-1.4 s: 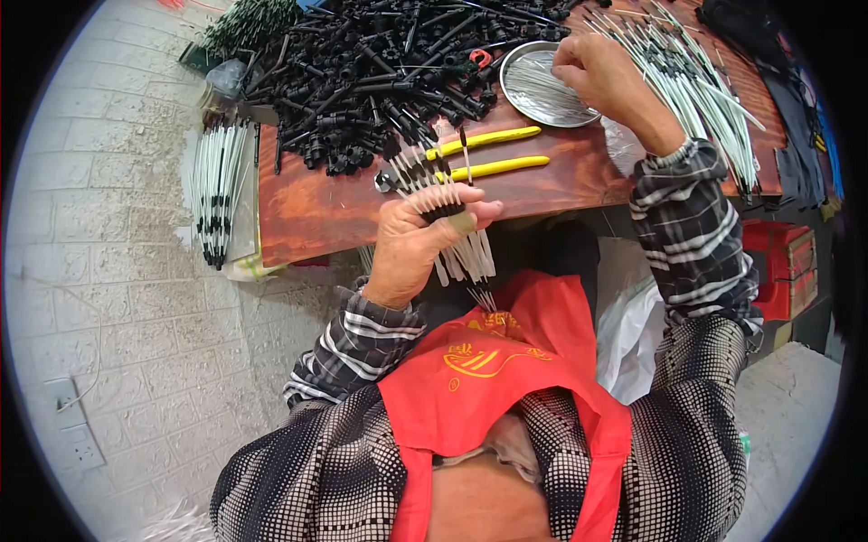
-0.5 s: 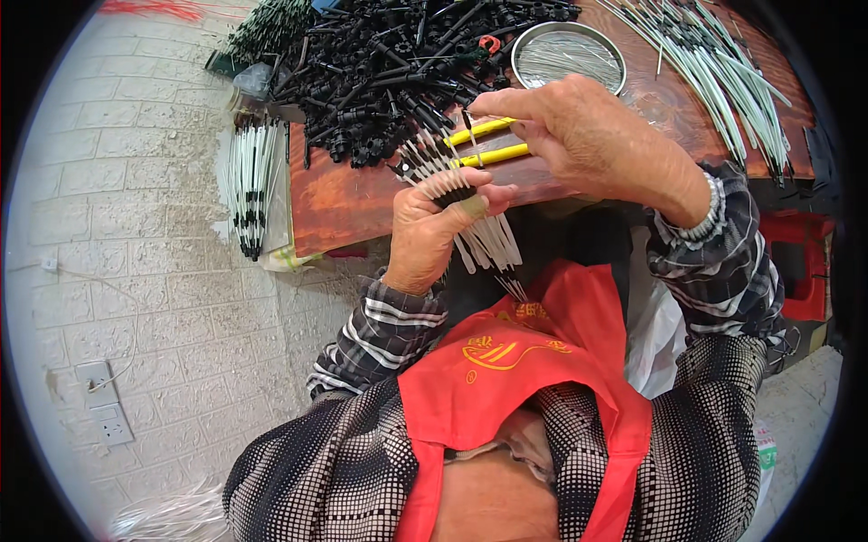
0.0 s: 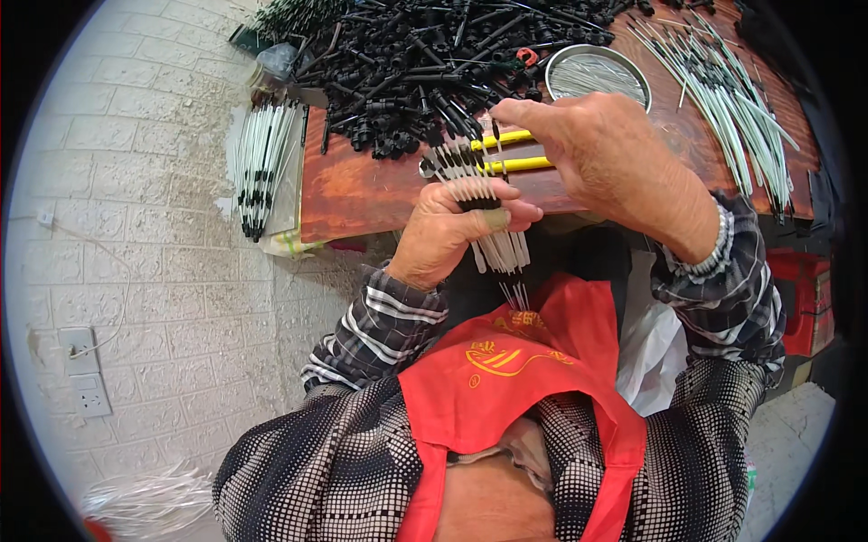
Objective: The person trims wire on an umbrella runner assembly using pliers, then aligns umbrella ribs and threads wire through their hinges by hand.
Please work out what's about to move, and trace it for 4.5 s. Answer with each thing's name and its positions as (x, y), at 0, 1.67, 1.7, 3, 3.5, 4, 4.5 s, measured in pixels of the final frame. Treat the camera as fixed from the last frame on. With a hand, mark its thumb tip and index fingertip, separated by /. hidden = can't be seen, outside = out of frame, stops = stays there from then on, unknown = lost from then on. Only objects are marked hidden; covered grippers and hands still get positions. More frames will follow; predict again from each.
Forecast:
bundle of white and black umbrella ribs: (481, 207) (485, 208) (485, 208) (490, 218) (490, 223) stops
thin metal wire: (481, 114) (473, 117) (472, 117) (472, 123) (465, 131) (468, 130) (463, 136)
left hand: (504, 211)/(515, 193) (511, 215)/(524, 192) (511, 215)/(524, 192) (518, 228)/(533, 206) (516, 234)/(534, 210) (521, 237)/(537, 212) (521, 236)/(537, 203)
right hand: (532, 174)/(523, 125) (517, 169)/(498, 111) (516, 169)/(497, 112) (517, 135)/(493, 113) (510, 132)/(485, 121) stops

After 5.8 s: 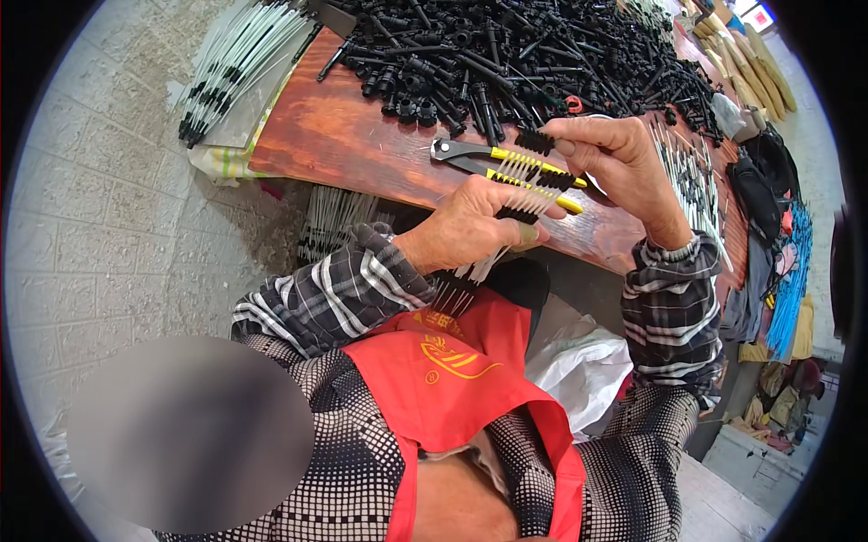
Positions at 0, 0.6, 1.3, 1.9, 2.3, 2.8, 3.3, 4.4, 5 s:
bundle of white and black umbrella ribs: (514, 217) (514, 218) (505, 219) (501, 213) (498, 211) (498, 207) (497, 205) (494, 202) (489, 202)
thin metal wire: (532, 130) (532, 127) (516, 121) (514, 117) (532, 121) (526, 118) (524, 115) (519, 109) (516, 107)
thin metal wire: hidden hidden hidden hidden hidden hidden (603, 138) (552, 145) (546, 140)
left hand: (541, 231)/(560, 219) (538, 232)/(561, 216) (533, 229)/(547, 214) (530, 219)/(538, 208) (530, 213)/(537, 200) (525, 209)/(534, 197) (523, 206)/(531, 193) (526, 201)/(530, 190) (523, 196)/(528, 184)
right hand: (564, 149)/(546, 131) (573, 143)/(551, 129) (619, 135)/(618, 125) (614, 150)/(612, 148) (607, 141)/(607, 140) (601, 139)/(603, 136) (608, 139)/(611, 138) (577, 172)/(565, 151) (574, 167)/(561, 144)

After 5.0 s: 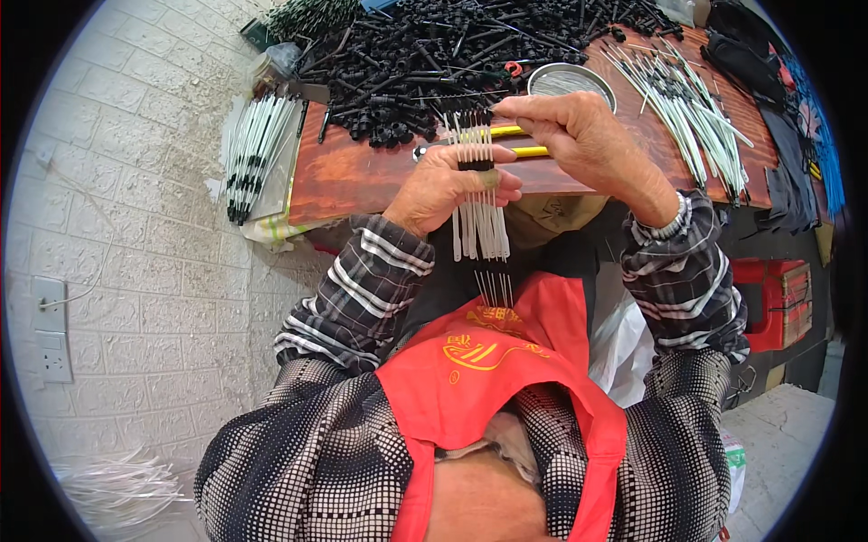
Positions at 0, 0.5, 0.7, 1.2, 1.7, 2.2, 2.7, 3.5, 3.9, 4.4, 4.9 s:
left hand: (501, 171)/(510, 160) (500, 171)/(509, 156) (501, 173)/(510, 157) (503, 174)/(509, 156) (502, 174)/(510, 156) (504, 177)/(514, 155) (506, 177)/(516, 155) (509, 181)/(518, 153) (508, 180)/(519, 152) (512, 182)/(521, 151) (516, 179)/(526, 149)
right hand: (524, 121)/(504, 106) (523, 112)/(504, 98) (523, 115)/(506, 103) (530, 114)/(509, 92) (531, 106)/(510, 93) (523, 102)/(509, 99) (525, 107)/(504, 98) (524, 107)/(502, 96) (522, 105)/(503, 96) (519, 108)/(504, 101) (522, 108)/(493, 78)

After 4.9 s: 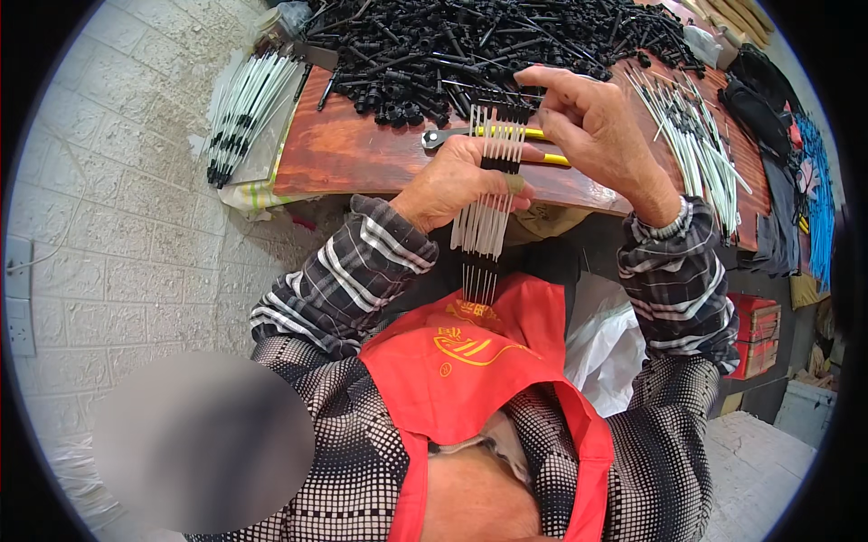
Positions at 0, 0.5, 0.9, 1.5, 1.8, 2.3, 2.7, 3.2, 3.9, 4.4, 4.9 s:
bundle of white and black umbrella ribs: (494, 188) (487, 186) (490, 187) (487, 189) (487, 185) (488, 188) (500, 190) (505, 256) (449, 383) (462, 393) (458, 389)
thin metal wire: (488, 89) (492, 92) (491, 92) (494, 94) (487, 89) (493, 86) (514, 100) (495, 252) (448, 449) (448, 460) (445, 459)
thin metal wire: (510, 107) (491, 102) (492, 103) (489, 103) (478, 97) (482, 93) hidden hidden (441, 430) (447, 439) (443, 437)
left hand: (528, 183)/(540, 154) (518, 177)/(528, 164) (516, 179)/(530, 170) (513, 180)/(528, 171) (512, 176)/(521, 163) (495, 214)/(499, 215) (490, 215)/(500, 238) (486, 272)/(495, 283) (421, 311)/(429, 310) (455, 301)/(451, 309) (452, 292)/(448, 315)
right hand: (548, 115)/(525, 79) (547, 106)/(542, 77) (540, 102)/(541, 87) (516, 150)/(511, 142) (473, 139)/(466, 137) (474, 133)/(465, 130) (480, 160)/(480, 162) (470, 272)/(471, 250) (431, 404)/(435, 384) (436, 411)/(439, 391) (436, 409)/(437, 388)

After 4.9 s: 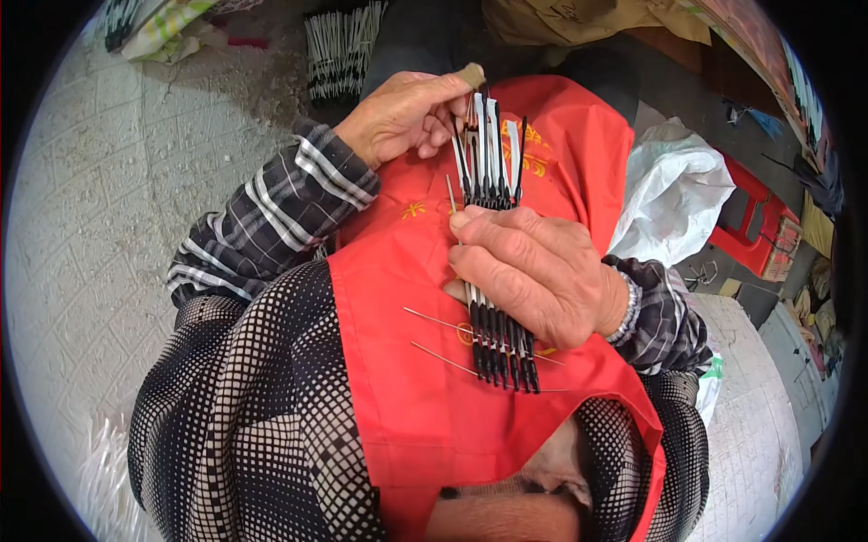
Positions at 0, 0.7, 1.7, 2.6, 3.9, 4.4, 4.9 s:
bundle of white and black umbrella ribs: (494, 236) (496, 238) (485, 238) (478, 243) (488, 241) stops
thin metal wire: (486, 377) (489, 378) (474, 383) (456, 385) (479, 390) (478, 393) (485, 397)
thin metal wire: (481, 335) (482, 334) (472, 341) (464, 345) (475, 350) (474, 352) (477, 358)
left hand: (474, 78)/(467, 113) (483, 138)/(466, 147) (474, 83)/(487, 105) (488, 109)/(487, 121) (489, 104)/(482, 87) (485, 98)/(502, 92) (461, 108)/(469, 105)
right hand: (464, 278)/(470, 246) (464, 283)/(468, 249) (473, 286)/(471, 250) (465, 287)/(468, 260) (476, 293)/(469, 251) stops

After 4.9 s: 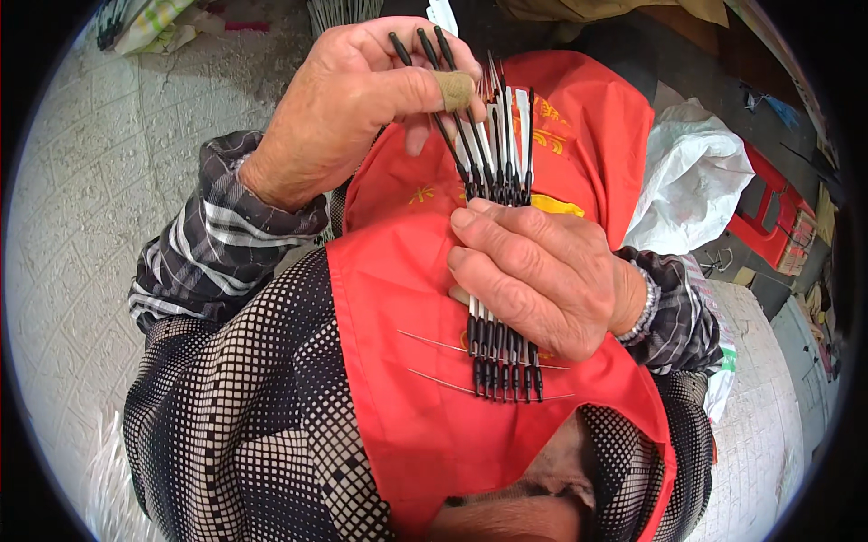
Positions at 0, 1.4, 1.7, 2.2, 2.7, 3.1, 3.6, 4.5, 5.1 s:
thin metal wire: (488, 396) (479, 386) (481, 385) (479, 385) (473, 386) (465, 385) (461, 385) (463, 384) (457, 380)
thin metal wire: (481, 354) (479, 344) (481, 344) (479, 344) (476, 343) (469, 344) stops
left hand: (463, 80)/(473, 77) (472, 82)/(489, 99) (475, 100)/(481, 110) (480, 97)/(486, 104) (477, 80)/(496, 60) (518, 81)/(530, 77) (500, 78)/(515, 56) (513, 101)/(529, 69) (520, 72)/(518, 45)
right hand: (487, 283)/(474, 243) (484, 282)/(473, 239) (485, 281)/(471, 242) (483, 280)/(474, 240) (480, 281)/(476, 242) (476, 280)/(474, 247) (470, 280)/(474, 252) stops

